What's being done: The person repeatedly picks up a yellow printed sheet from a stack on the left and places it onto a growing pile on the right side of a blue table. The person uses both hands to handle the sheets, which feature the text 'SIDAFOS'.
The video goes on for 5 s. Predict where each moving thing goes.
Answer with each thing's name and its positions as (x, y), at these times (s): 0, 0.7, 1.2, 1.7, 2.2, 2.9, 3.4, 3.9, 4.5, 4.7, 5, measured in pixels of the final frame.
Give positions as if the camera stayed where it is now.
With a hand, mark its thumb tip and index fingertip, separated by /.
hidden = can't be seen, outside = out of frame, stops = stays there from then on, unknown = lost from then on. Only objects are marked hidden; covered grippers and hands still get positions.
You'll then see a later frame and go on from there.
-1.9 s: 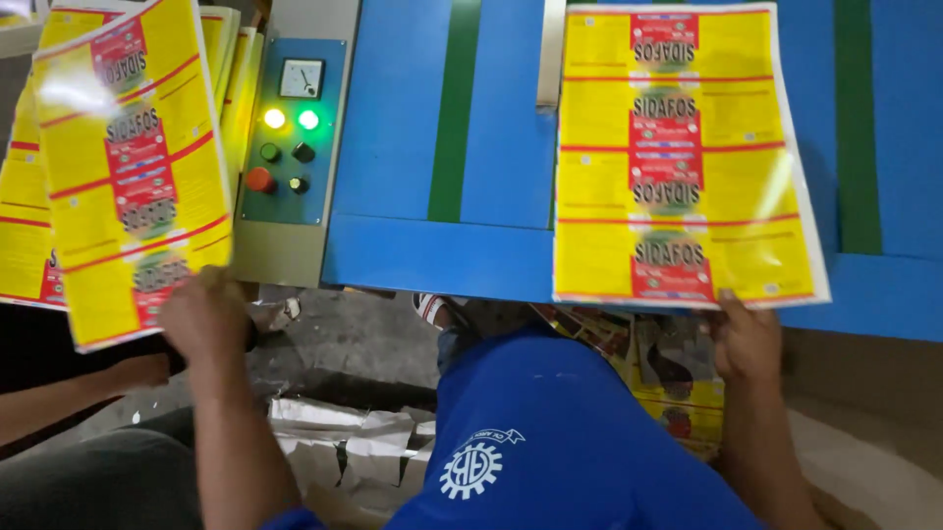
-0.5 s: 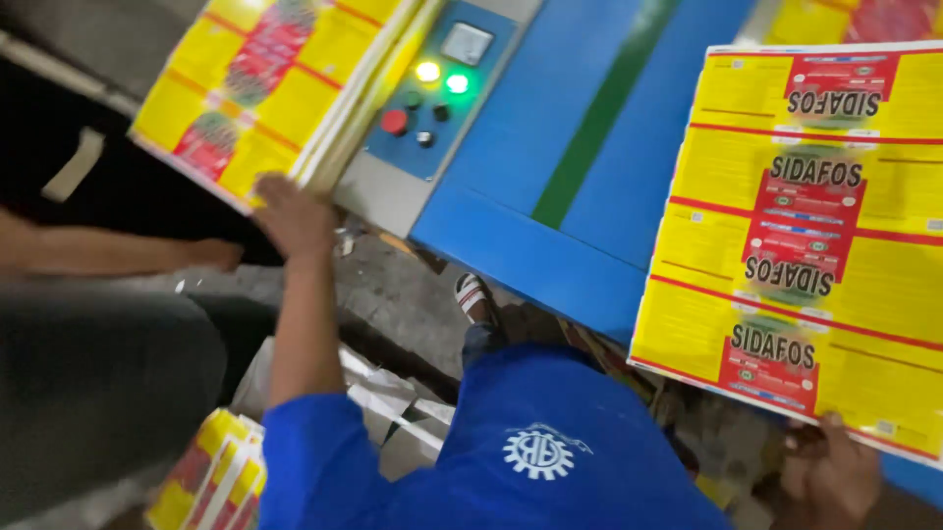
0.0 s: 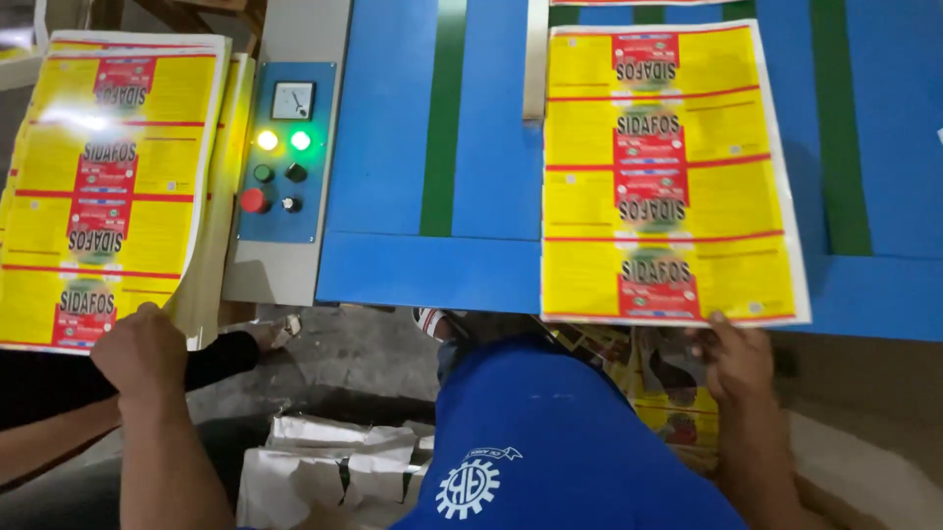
yellow SIDAFOS printed sheet: (660, 168) (584, 41) (584, 41) (584, 41) hidden hidden hidden hidden hidden hidden hidden
yellow SIDAFOS printed sheet: (106, 191) (232, 219) (511, 159) (663, 170) (666, 117) outside outside outside hidden hidden hidden
yellow SIDAFOS printed sheet: hidden (46, 217) (46, 217) (46, 217) (119, 188) (382, 185) (622, 154) (597, 184) (746, 76) (712, 21) (712, 21)
yellow SIDAFOS printed sheet: hidden hidden hidden hidden hidden (94, 207) (94, 207) (94, 207) (164, 189) (224, 220) (393, 189)
left hand: (154, 323)/(154, 337) (410, 234)/(418, 227) (410, 232)/(411, 207) (171, 333)/(161, 334) (209, 291)/(205, 295) (517, 238)/(511, 236) (302, 248)/(269, 236) (203, 334)/(180, 344) (237, 299)/(238, 298) (339, 284)/(336, 291) (544, 245)/(533, 238)
right hand: (715, 314)/(712, 305) (589, 261)/(583, 248) (639, 270)/(637, 254) (778, 310)/(772, 301) (722, 259)/(717, 247) (542, 287)/(544, 248) (692, 267)/(683, 273) (702, 258)/(702, 263) (744, 196)/(736, 192) (669, 230)/(665, 217) (535, 291)/(529, 270)

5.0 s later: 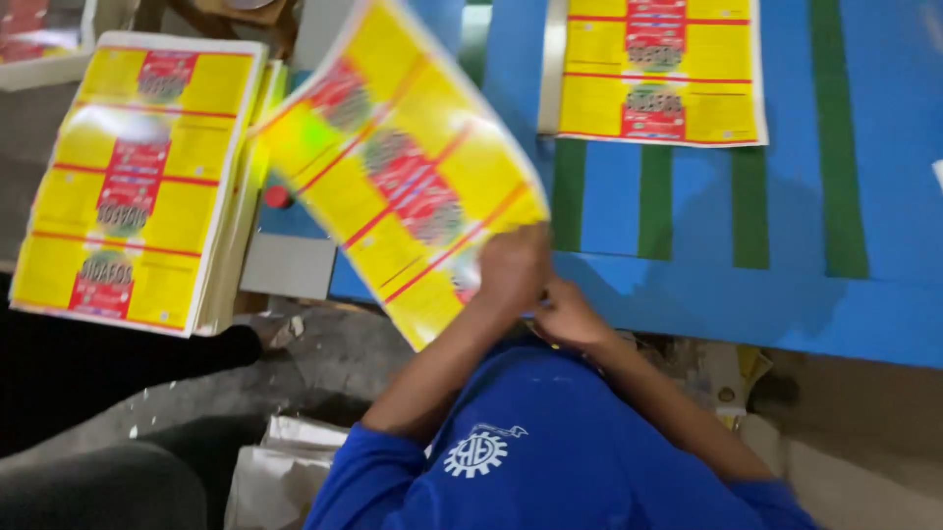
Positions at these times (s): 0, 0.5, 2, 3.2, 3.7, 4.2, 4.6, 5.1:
yellow SIDAFOS printed sheet: (408, 184) (688, 180) (701, 25) hidden hidden hidden hidden hidden
yellow SIDAFOS printed sheet: (133, 180) (133, 180) (563, 157) (677, 98) (680, 42) (680, 42) hidden hidden
yellow SIDAFOS printed sheet: hidden hidden (138, 140) (264, 151) (486, 171) (688, 188) (687, 184) (690, 107)
yellow SIDAFOS printed sheet: hidden hidden hidden (149, 162) (149, 162) (149, 162) (184, 159) (229, 164)
left hand: (543, 252)/(535, 244) (254, 266)/(187, 270) (386, 227)/(371, 195) (345, 253)/(342, 256) (606, 257)/(588, 229) (246, 270)/(184, 270) (210, 301)/(197, 308) (261, 272)/(256, 270)
right hand: (533, 298)/(530, 278) (748, 335)/(745, 327) (670, 284)/(664, 280) (723, 237)/(722, 226) (577, 279)/(576, 278) (744, 335)/(738, 331) (728, 329)/(723, 322) (728, 263)/(722, 256)

